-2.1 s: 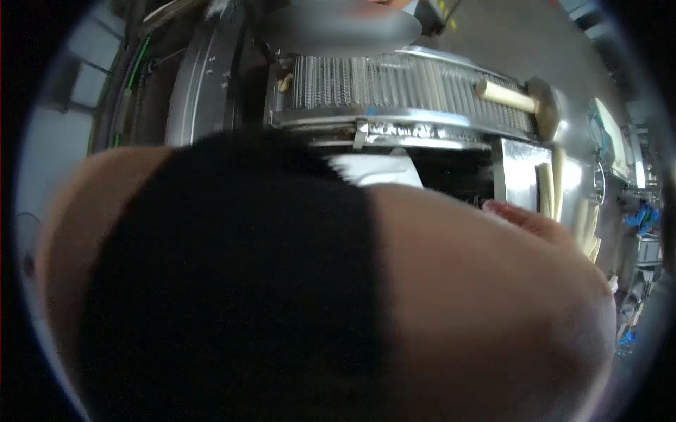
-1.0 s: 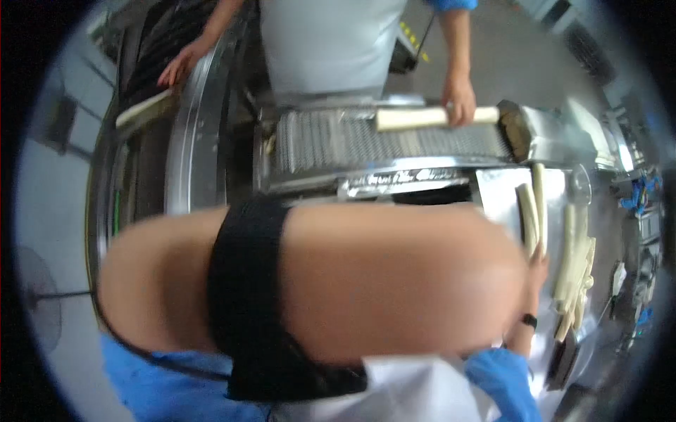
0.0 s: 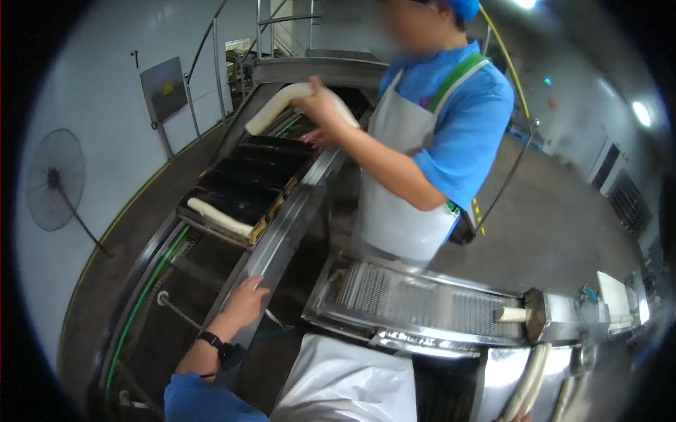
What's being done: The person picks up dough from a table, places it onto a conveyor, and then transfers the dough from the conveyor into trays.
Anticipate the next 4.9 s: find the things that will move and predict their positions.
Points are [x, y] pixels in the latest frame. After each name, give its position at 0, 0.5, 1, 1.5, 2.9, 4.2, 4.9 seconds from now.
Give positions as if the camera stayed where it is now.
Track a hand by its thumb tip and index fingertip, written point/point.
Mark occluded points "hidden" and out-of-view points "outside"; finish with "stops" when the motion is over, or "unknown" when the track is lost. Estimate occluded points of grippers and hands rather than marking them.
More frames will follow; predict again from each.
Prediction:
pair of dough logs: [526, 385] [518, 384] [411, 218] [238, 180] stops
dough log: hidden hidden hidden hidden [500, 259] [475, 254] [513, 248]
left hand: [260, 299]/[267, 292] [267, 293]/[270, 287] [279, 263]/[282, 259] [299, 236]/[304, 232] [286, 201]/[278, 207] [281, 207]/[269, 212] [349, 198]/[353, 193]
right hand: [505, 408]/[524, 395] [493, 407]/[502, 397] [474, 193]/[452, 213] [441, 236]/[437, 221] [418, 280]/[414, 268] [465, 271]/[465, 257] [521, 260]/[524, 262]

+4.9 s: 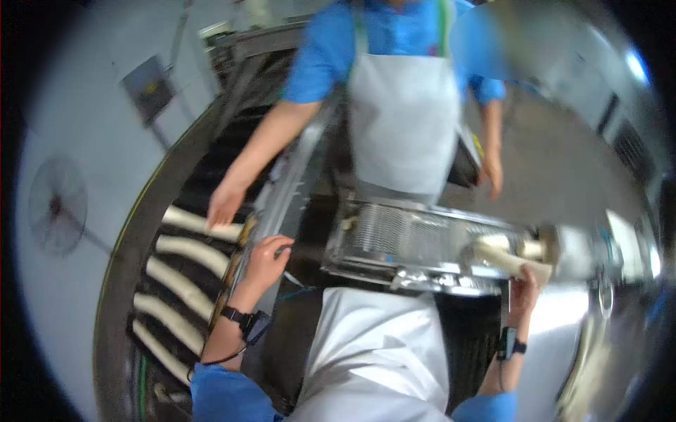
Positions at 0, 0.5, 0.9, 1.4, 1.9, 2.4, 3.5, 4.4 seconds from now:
dough log: [514, 264] [559, 358] [559, 348] [555, 385] [573, 335] [553, 382] [573, 341] [573, 341]
dough log: hidden hidden hidden hidden hidden [548, 244] [525, 242] [551, 334]
left hand: [288, 252]/[291, 242] [296, 240]/[299, 226] [283, 243]/[286, 236] [281, 245]/[284, 239] stops
right hand: [524, 267]/[528, 264] [529, 400]/[543, 399] [558, 331]/[565, 331] [568, 375]/[571, 377] [558, 312]/[566, 295] [531, 393]/[536, 390] [516, 258]/[524, 241] [527, 391]/[547, 388]

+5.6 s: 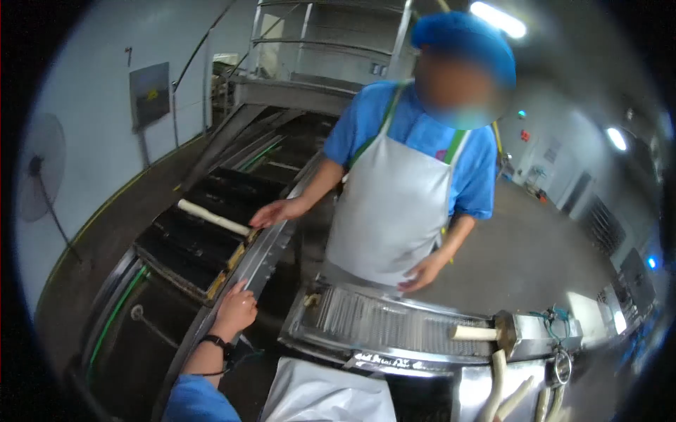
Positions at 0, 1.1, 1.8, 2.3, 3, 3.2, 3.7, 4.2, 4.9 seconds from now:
dough log: [513, 401] [167, 282] stops
dough log: [495, 388] [148, 317] [182, 334] [172, 333] [159, 283] [162, 251] [199, 238] [315, 160] [315, 160]
dough log: hidden hidden [495, 334] [483, 346] [475, 345] [448, 296] [201, 227] [212, 222] [198, 256]
left hand: [253, 306]/[253, 304] [170, 314]/[155, 308] [192, 313]/[182, 304] [192, 294]/[161, 298] [173, 304]/[149, 305] [169, 302]/[147, 302] [166, 309]/[141, 301] [238, 220]/[216, 216] [221, 257]/[190, 262]
right hand: [478, 421]/[487, 417] [431, 356]/[436, 344] [486, 375]/[499, 369] [476, 357]/[483, 338] [455, 345]/[457, 341] [454, 274]/[452, 268] [409, 267]/[394, 241] [510, 372]/[519, 364] [512, 312]/[519, 304]

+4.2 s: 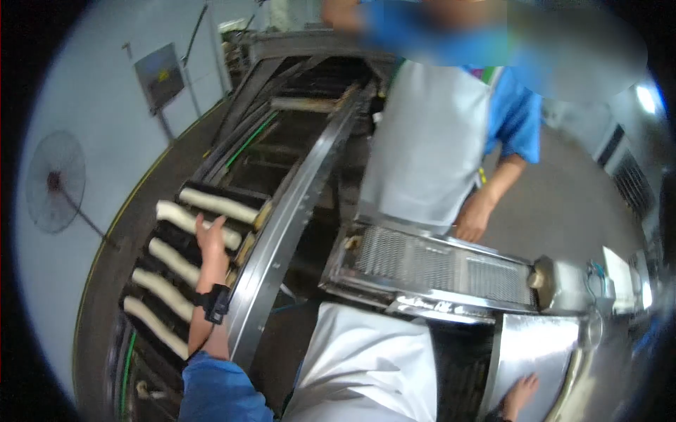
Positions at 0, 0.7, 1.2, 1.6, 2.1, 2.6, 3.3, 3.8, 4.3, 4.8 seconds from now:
dough log: [199, 225] [186, 275] [167, 299] [151, 317] [131, 354] hidden hidden hidden hidden hidden
dough log: hidden [542, 269] [542, 253] [541, 245] [540, 376] [535, 380] [554, 385] stops
left hand: [221, 219]/[202, 215] [205, 273]/[184, 276] [185, 301]/[164, 305] [160, 313]/[136, 301] [264, 258]/[271, 243] [279, 242]/[286, 234] [281, 236]/[285, 226] [283, 239]/[286, 229] [284, 237]/[287, 227] [285, 234]/[288, 224]
right hand: [522, 379]/[534, 372] [544, 316]/[555, 307] [519, 255]/[521, 242] [520, 259]/[525, 245] [536, 407]/[543, 405] [533, 365]/[544, 363] [529, 326]/[545, 320] [531, 292]/[548, 288] [539, 285]/[553, 282] [538, 277]/[553, 265]

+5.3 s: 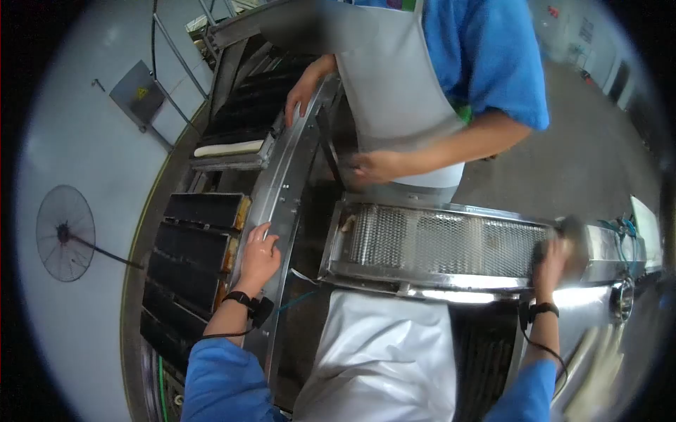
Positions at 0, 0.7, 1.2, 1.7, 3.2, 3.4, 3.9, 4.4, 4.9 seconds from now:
dough log: [576, 359] [576, 359] [576, 359] [575, 370] [207, 171] [201, 173] stops
dough log: hidden [557, 319] [544, 353] [565, 363] [183, 206] stops
black slotted baking tray: [245, 116] [245, 116] [245, 116] [205, 203] [204, 195] [203, 195] [207, 189] stops
left hand: [273, 249]/[275, 239] [272, 253]/[274, 242] [271, 258]/[274, 246] [212, 259]/[205, 251] [230, 237]/[227, 243] [228, 235]/[224, 242] [227, 228]/[224, 240] [219, 222]/[223, 240] [214, 226]/[223, 241]
right hand: [551, 258]/[551, 238] [541, 361]/[549, 360] [539, 365]/[553, 346] [552, 383]/[566, 380] [284, 210]/[285, 120] [448, 243]/[455, 213] [541, 325]/[555, 320] [545, 286]/[559, 279] [545, 270]/[558, 254]

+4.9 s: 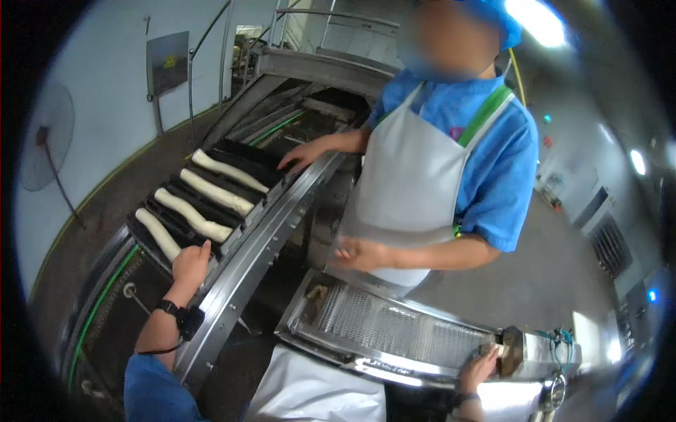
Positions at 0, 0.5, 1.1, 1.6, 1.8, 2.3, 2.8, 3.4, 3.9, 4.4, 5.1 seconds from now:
dough log: [492, 350] [493, 343] [496, 326] [478, 238] [428, 147] [306, 138] [289, 103] [245, 153] [232, 107] [231, 164] [214, 185]
black slotted baking tray: [209, 203] [214, 198] [215, 193] [228, 176] stops
left hand: [207, 242]/[204, 261] [200, 242]/[197, 264] [175, 218]/[188, 252] [217, 171]/[233, 189] [289, 165]/[301, 182] [301, 153]/[305, 132] [292, 107]/[286, 99] [236, 132]/[218, 136] [232, 100]/[220, 108] [234, 155]/[212, 153] [212, 185]/[200, 183]
right hand: [482, 359]/[495, 347] [479, 341]/[481, 335] [473, 333]/[480, 324] [495, 218]/[489, 217] [493, 133]/[473, 129] [480, 215]/[468, 209] [483, 257]/[479, 258] [459, 234]/[456, 234] [445, 223]/[443, 222] [430, 200]/[427, 201] [441, 212]/[437, 213]

